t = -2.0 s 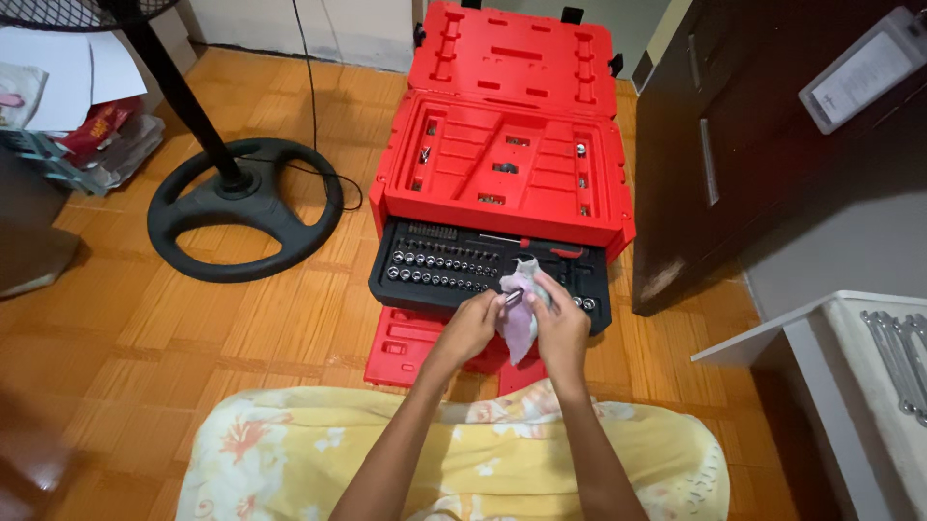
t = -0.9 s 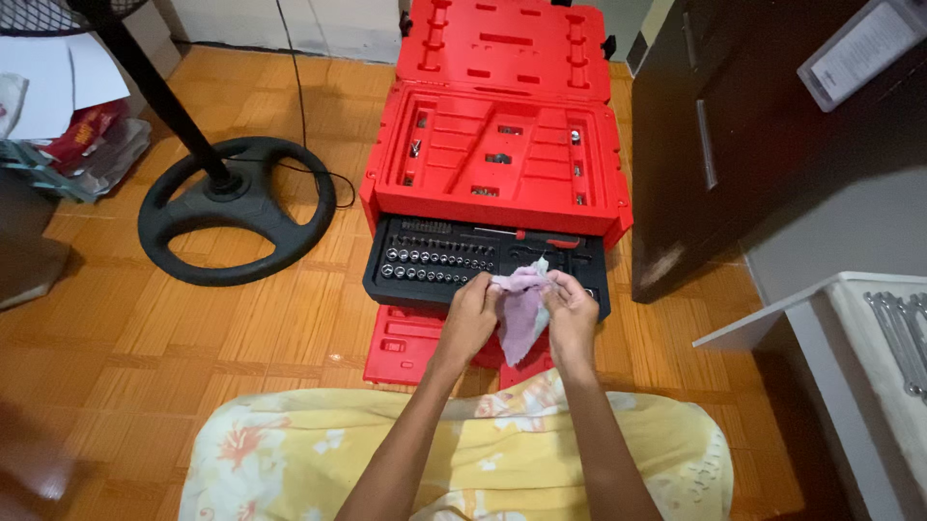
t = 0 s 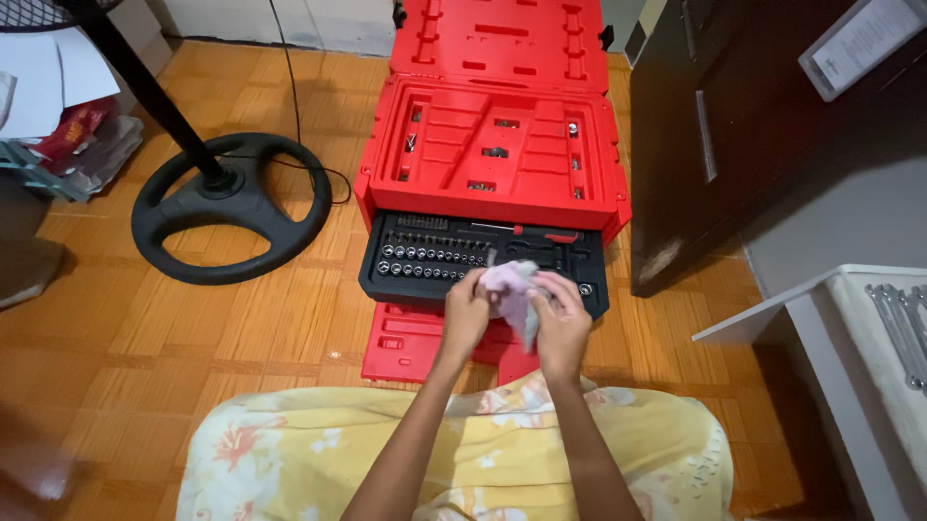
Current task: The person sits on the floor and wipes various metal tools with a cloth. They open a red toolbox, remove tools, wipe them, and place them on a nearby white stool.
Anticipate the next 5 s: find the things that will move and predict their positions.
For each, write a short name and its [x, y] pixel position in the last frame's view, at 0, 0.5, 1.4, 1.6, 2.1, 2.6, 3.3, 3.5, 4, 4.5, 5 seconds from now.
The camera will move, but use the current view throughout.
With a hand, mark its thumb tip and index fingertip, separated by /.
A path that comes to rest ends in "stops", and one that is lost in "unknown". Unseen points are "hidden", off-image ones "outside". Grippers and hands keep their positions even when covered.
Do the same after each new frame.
lilac and white cloth: [513, 295] [522, 288] [515, 283] [525, 289] [531, 288] [532, 282] [516, 285] [529, 289] [522, 287] stops
chrome socket extension bar: hidden hidden hidden [532, 290] [528, 287] [525, 288] [521, 296] [519, 299] [510, 294] [501, 293] hidden
left hand: [488, 283]/[499, 276] [510, 299]/[518, 297] [495, 284]/[499, 288] [510, 296]/[517, 300] [515, 290]/[519, 295] [525, 301]/[519, 291] [508, 302]/[508, 313] [506, 297]/[506, 316] [503, 298]/[501, 307] [500, 296]/[500, 287] [496, 297]/[503, 287]
right hand: [532, 293]/[534, 281] [535, 275]/[539, 266] [518, 293]/[523, 280] [540, 278]/[547, 264] [549, 280]/[554, 268] [542, 285]/[551, 275] [520, 303]/[514, 291] [540, 289]/[537, 274] [538, 296]/[529, 275] [527, 305]/[519, 281] [518, 306]/[516, 282]

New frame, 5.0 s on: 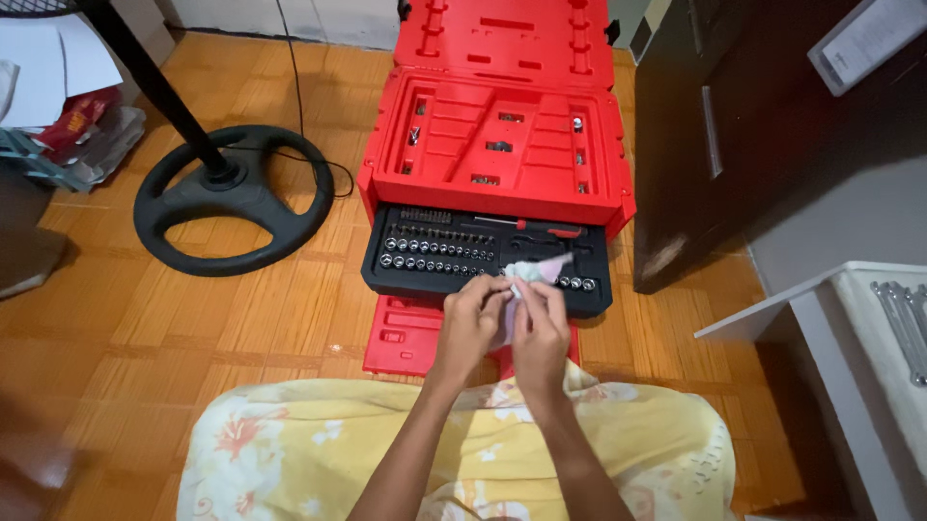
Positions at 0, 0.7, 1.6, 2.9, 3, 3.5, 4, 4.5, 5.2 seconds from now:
lilac and white cloth: [523, 287] [530, 271] [507, 277] [539, 296] [531, 308] [525, 315] [525, 286] [523, 301] [526, 299]
chrome socket extension bar: hidden hidden [520, 297] [522, 299] [522, 299] [517, 304] [523, 273] [515, 276] [511, 278]
left hand: [500, 294]/[506, 283] [503, 295]/[516, 317] [528, 309]/[528, 315] [516, 300]/[518, 304] [514, 300]/[516, 303] [523, 304]/[523, 306] [521, 269]/[518, 266] [511, 273]/[512, 271] [510, 285]/[511, 283]
right hand: [522, 303]/[520, 279] [540, 292]/[538, 280] [529, 294]/[528, 281] [545, 311]/[541, 291] [548, 309]/[544, 291] [555, 306]/[541, 290] [544, 280]/[540, 260] [546, 291]/[535, 276] [545, 287]/[539, 272]

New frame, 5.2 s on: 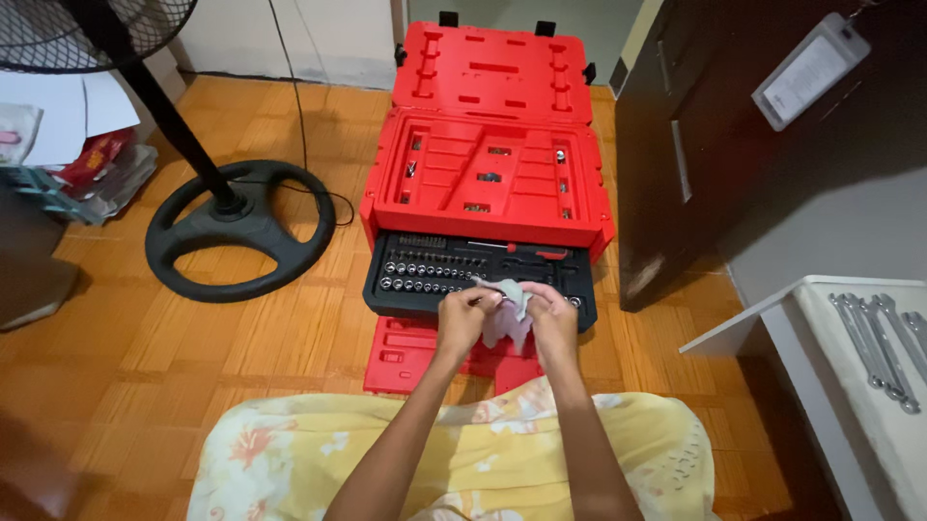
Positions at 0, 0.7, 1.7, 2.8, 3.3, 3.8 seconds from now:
lilac and white cloth: [508, 311] [499, 310] [645, 351] outside outside outside
chrome socket extension bar: [494, 292] [496, 294] [654, 319] outside outside outside
left hand: [493, 299]/[494, 297] [488, 291]/[491, 308] [588, 298]/[595, 311] [811, 407]/[803, 414] outside outside
right hand: [526, 300]/[520, 286] [508, 296]/[516, 278] [678, 338]/[684, 324] outside outside outside

